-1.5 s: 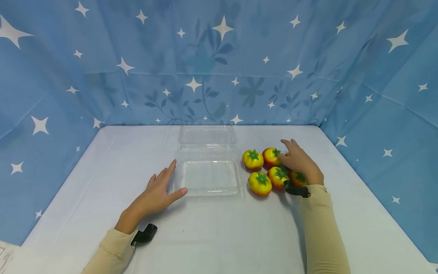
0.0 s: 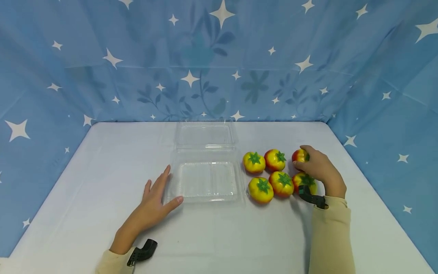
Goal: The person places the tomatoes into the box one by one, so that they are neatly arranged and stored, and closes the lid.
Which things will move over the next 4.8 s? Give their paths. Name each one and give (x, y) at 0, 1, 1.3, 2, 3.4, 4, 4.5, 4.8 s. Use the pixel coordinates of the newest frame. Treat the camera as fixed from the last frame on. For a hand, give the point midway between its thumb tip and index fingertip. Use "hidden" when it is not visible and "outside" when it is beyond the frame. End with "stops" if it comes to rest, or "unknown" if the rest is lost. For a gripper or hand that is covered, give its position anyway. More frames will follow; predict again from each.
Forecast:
red and yellow tomato: (301, 158) (302, 146) (292, 142) (236, 138) (183, 163) stops
right hand: (301, 157) (302, 142) (292, 136) (237, 136) (185, 162) (185, 162) (206, 151) (236, 148)

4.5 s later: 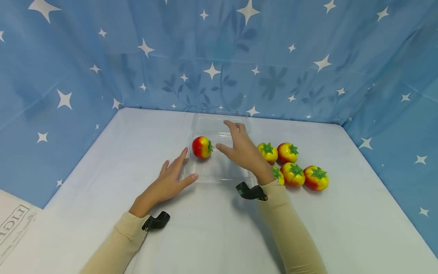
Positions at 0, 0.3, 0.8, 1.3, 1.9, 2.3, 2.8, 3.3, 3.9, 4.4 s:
red and yellow tomato: (315, 178) (315, 178) (315, 178) (315, 178) (315, 178) (315, 178) (317, 178) (319, 176) (324, 153) (311, 142)
right hand: (223, 135) (252, 134) (296, 134) (302, 142) (311, 160) (313, 166) (314, 170) (320, 166) (325, 145) (313, 133)

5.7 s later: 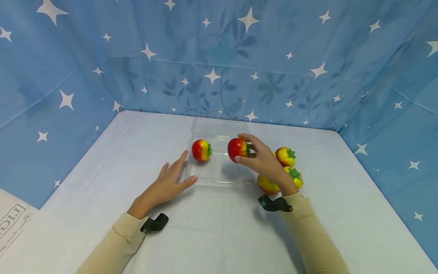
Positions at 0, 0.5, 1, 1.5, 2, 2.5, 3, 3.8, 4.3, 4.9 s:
red and yellow tomato: (238, 150) (220, 159) (205, 166) (197, 167) stops
right hand: (240, 148) (220, 158) (205, 166) (199, 164) (200, 165) (202, 165) (202, 165) (229, 143) (255, 133) (281, 130)

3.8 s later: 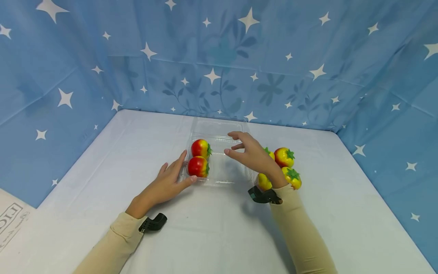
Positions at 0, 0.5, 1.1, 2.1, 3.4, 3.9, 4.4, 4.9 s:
red and yellow tomato: (284, 158) (284, 158) (284, 158) (283, 156) (286, 151) (284, 143) (275, 138) (263, 137)
right hand: (229, 143) (254, 133) (280, 130) (282, 151) (286, 146) (286, 137) (277, 133) (264, 132)

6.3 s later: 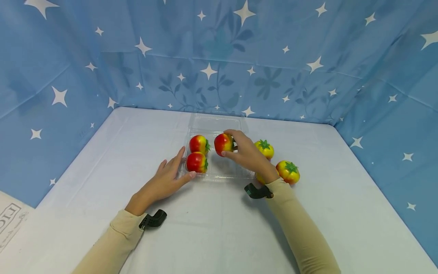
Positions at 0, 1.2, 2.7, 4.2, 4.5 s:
right hand: (226, 143) (219, 146) (225, 143) (246, 133) (254, 131)

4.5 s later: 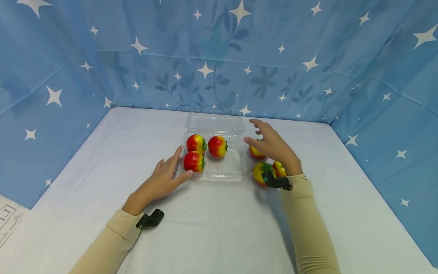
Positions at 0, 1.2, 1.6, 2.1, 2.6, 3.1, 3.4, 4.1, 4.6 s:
red and yellow tomato: (281, 170) (281, 170) (281, 170) (281, 170) (284, 170) (286, 166) (286, 157) (281, 144) (270, 138)
right hand: (251, 130) (271, 142) (274, 149) (281, 160) (279, 163) (280, 160) (281, 149) (278, 134) (267, 131)

